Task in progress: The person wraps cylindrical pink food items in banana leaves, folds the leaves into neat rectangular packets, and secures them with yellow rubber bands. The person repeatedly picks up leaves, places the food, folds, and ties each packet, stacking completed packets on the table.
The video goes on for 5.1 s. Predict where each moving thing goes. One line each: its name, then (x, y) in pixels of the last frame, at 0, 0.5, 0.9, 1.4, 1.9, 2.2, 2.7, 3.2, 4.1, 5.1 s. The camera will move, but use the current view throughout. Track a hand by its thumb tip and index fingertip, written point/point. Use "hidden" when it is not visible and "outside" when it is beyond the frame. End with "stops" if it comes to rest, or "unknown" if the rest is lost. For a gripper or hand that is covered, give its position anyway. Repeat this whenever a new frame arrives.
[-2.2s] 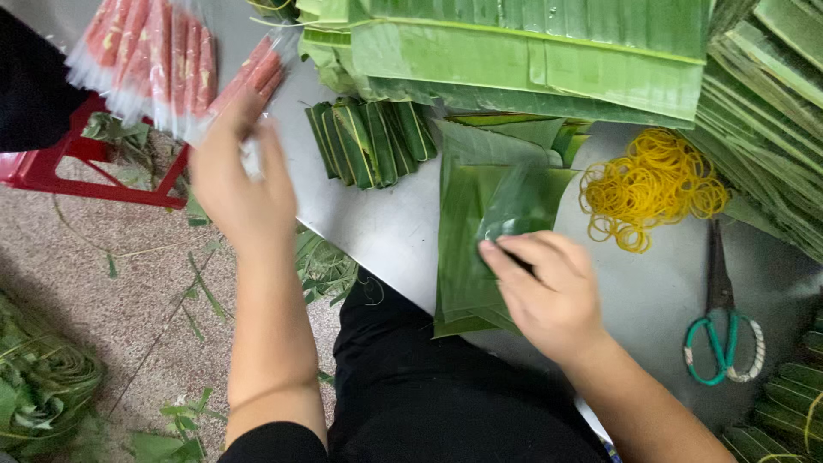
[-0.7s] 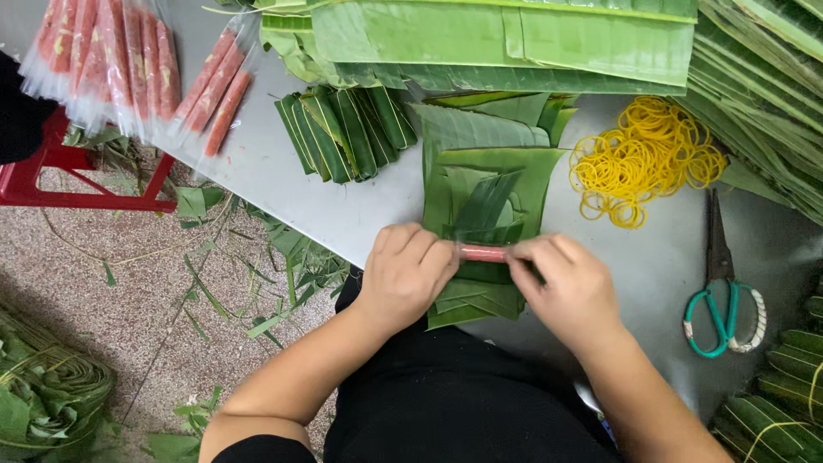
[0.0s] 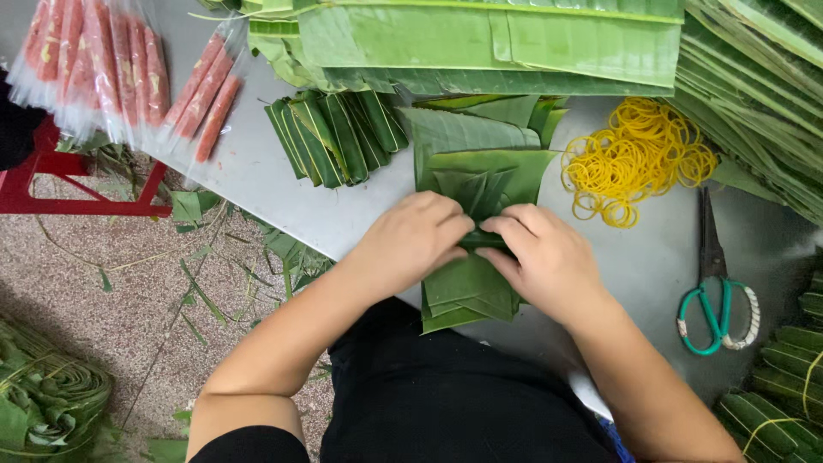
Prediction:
small dark banana leaf piece: (484, 229) (465, 204) (458, 242) hidden hidden hidden hidden hidden hidden hidden
banana leaf wrapper packet: (481, 219) (481, 219) (477, 220) (473, 216) (475, 201) (472, 192) (469, 167) (469, 217) (473, 243) (484, 252)
left hand: (463, 260)/(465, 230) (450, 265)/(458, 239) (443, 305)/(452, 285) (456, 222)/(452, 210) (460, 229)/(458, 211) (461, 231)/(461, 207) (458, 188)/(469, 145) (470, 238)/(475, 177) (473, 306)/(471, 192) (476, 318)/(466, 206)
right hand: (485, 255)/(490, 227) (479, 225)/(474, 197) (480, 272)/(473, 241) (474, 266)/(470, 228) (474, 230)/(480, 206) (478, 227)/(477, 198) (473, 189)/(478, 149) (490, 229)/(496, 161) (481, 296)/(465, 231) (518, 233)/(511, 193)

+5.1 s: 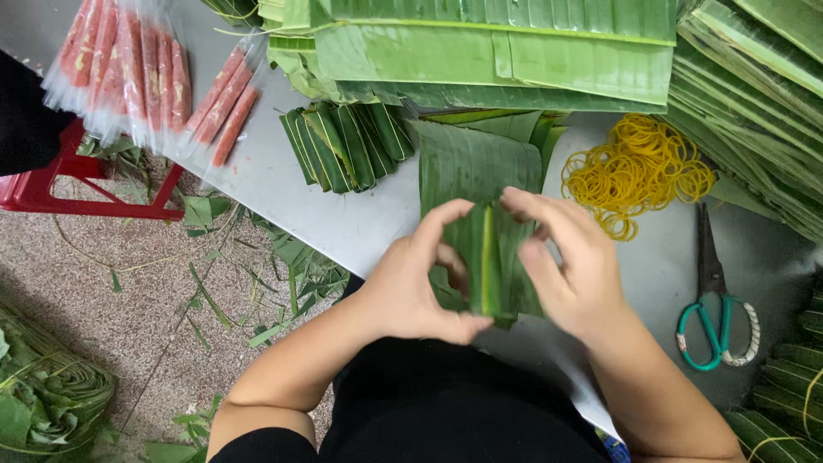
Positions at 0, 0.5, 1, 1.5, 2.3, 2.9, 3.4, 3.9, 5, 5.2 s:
banana leaf wrapper packet: (489, 260) (498, 282) (464, 248) (455, 256) (437, 243) (446, 270) (447, 291) (238, 199) (259, 148) (259, 148)
yellow rubber band: hidden hidden hidden (496, 232) (427, 263) (501, 257) (488, 286) hidden hidden hidden
large light green banana leaf: (494, 44) (494, 44) (494, 44) (494, 44) (494, 44) (494, 44) (494, 44) (494, 44) (491, 0) (476, 1)
left hand: (480, 324)/(473, 215) (473, 306)/(502, 244) (478, 301)/(438, 189) (444, 323)/(466, 202) (425, 277)/(468, 195) (485, 301)/(422, 212) (457, 358)/(468, 236) (316, 217)/(216, 170) (341, 205)/(334, 174) (379, 229)/(387, 208)
right hand: (523, 241)/(517, 202) (516, 254)/(505, 243) (573, 173)/(587, 163) (494, 250)/(500, 242) (461, 322)/(467, 298) (491, 279)/(461, 226) (490, 252)/(459, 241) (525, 88)/(533, 75) (537, 58)/(552, 47) (602, 5)/(606, 12)

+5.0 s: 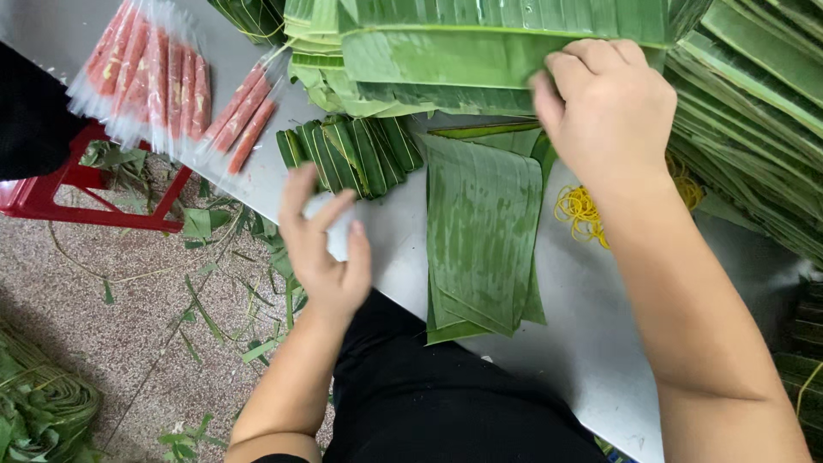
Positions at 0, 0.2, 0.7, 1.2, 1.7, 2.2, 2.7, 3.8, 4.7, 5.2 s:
large light green banana leaf: (508, 36) (490, 36) (504, 86) (447, 109) (729, 88) (520, 143) (576, 126) (781, 115) (581, 74) (581, 74)
banana leaf strip: hidden hidden hidden hidden hidden hidden (330, 161) (99, 211) (455, 303) (473, 274)
left hand: (353, 222)/(348, 193) (390, 247)/(399, 226) (390, 235)/(404, 168) (430, 196)/(423, 154) (478, 103)/(440, 20) (424, 190)/(441, 176) (301, 161)/(320, 134) (2, 221)/outside (474, 269)/(487, 264) (420, 279)/(418, 250)
right hand: (545, 86)/(559, 76) (607, 38)/(610, 45) (528, 200)/(537, 196) (511, 145)/(516, 125) (687, 181)/(671, 155) (510, 252)/(489, 227) (586, 316)/(556, 283) (740, 160)/(683, 212) (473, 350)/(476, 291) (506, 281)/(502, 263)

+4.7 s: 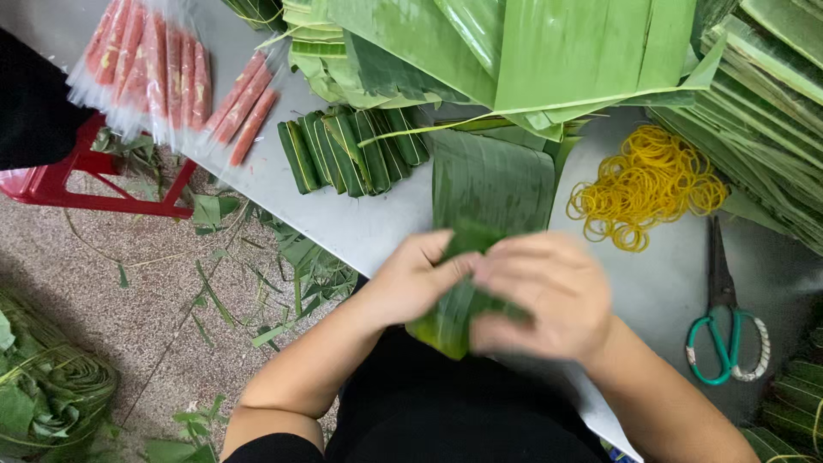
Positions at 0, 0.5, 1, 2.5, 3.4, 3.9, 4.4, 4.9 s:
pink food stick in clear plastic: (253, 126) (253, 126) (252, 135) (487, 246) hidden hidden hidden hidden
banana leaf strip: (460, 293) (480, 264) (482, 227) (495, 219) (493, 205) (480, 208) hidden hidden
banana leaf wrapper packet: (491, 206) (491, 206) (491, 206) (491, 206) (491, 206) (504, 235) (506, 236) (493, 237)
left hand: (480, 260)/(493, 255) (425, 268)/(424, 238) (259, 144)/(244, 135) (476, 266)/(475, 247) (472, 235)/(470, 220) (470, 305)/(479, 285) (476, 249)/(483, 215) (479, 259)/(477, 231)
right hand: (477, 341)/(482, 281) (513, 272)/(510, 253) (459, 295)/(454, 261) (500, 271)/(498, 244) (505, 238)/(501, 210) (505, 235)/(497, 204) (512, 249)/(519, 223) (500, 261)/(498, 232)

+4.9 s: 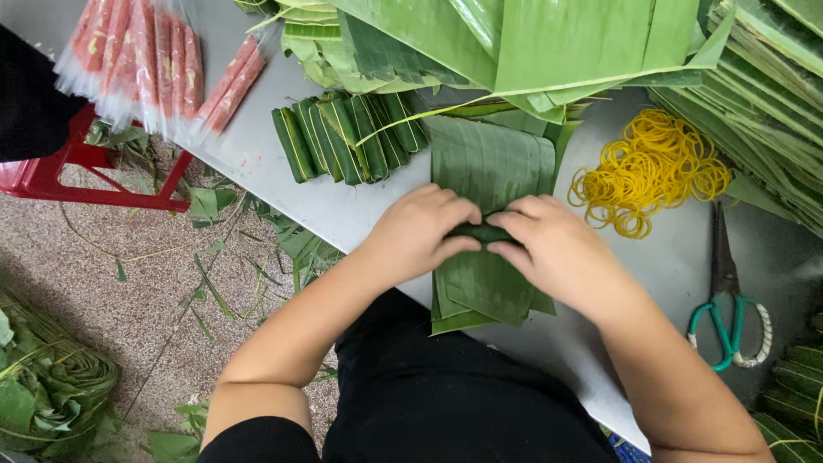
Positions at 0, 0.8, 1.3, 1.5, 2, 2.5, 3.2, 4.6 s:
banana leaf wrapper packet: (484, 226) (486, 176) (480, 220) (479, 247) (470, 235) (473, 259) (467, 290) (487, 277)
left hand: (475, 250)/(472, 222) (477, 200)/(478, 160) (479, 237)/(475, 187) (482, 276)/(489, 228) (473, 258)/(473, 205) (476, 310)/(465, 213) (463, 281)/(518, 284) (488, 331)/(474, 221)
right hand: (495, 252)/(494, 223) (509, 214)/(500, 171) (520, 234)/(512, 173) (514, 239)/(488, 189) (470, 296)/(465, 234) (478, 313)/(475, 239) (471, 300)/(474, 273) (634, 171)/(643, 171)

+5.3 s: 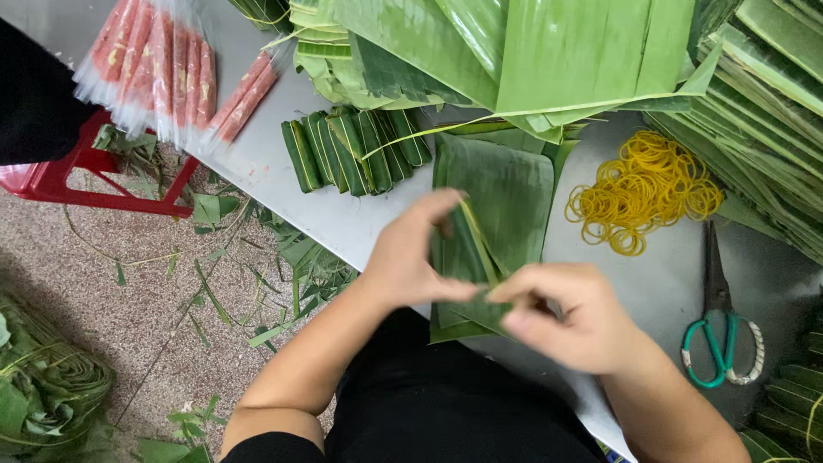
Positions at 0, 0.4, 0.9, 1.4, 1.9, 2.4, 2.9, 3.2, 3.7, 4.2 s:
banana leaf wrapper packet: (473, 244) (474, 260) (471, 290) (477, 272) (353, 241) hidden hidden hidden hidden hidden
yellow rubber band: (489, 286) (466, 257) (493, 249) (502, 294) hidden hidden hidden hidden hidden hidden
bunch of banana leaf packets: (361, 150) (361, 150) (361, 150) (361, 150) (361, 150) (337, 154) (405, 221) (471, 248) (445, 258) (366, 335)
left hand: (478, 290)/(459, 194) (471, 304)/(490, 219) (494, 312)/(452, 279) (493, 325)/(476, 212) (365, 291)/(356, 196) (330, 144)/(270, 108) (411, 320)/(310, 187) (474, 335)/(410, 200) (454, 353)/(399, 206) (411, 354)/(318, 310)
right hand: (514, 309)/(503, 298) (482, 312)/(486, 299) (498, 259)/(481, 213) (499, 309)/(477, 248) (436, 224)/(431, 225) (342, 143)/(377, 94) (412, 313)/(461, 170) (482, 327)/(517, 187) (446, 330)/(488, 176) (399, 342)/(341, 260)

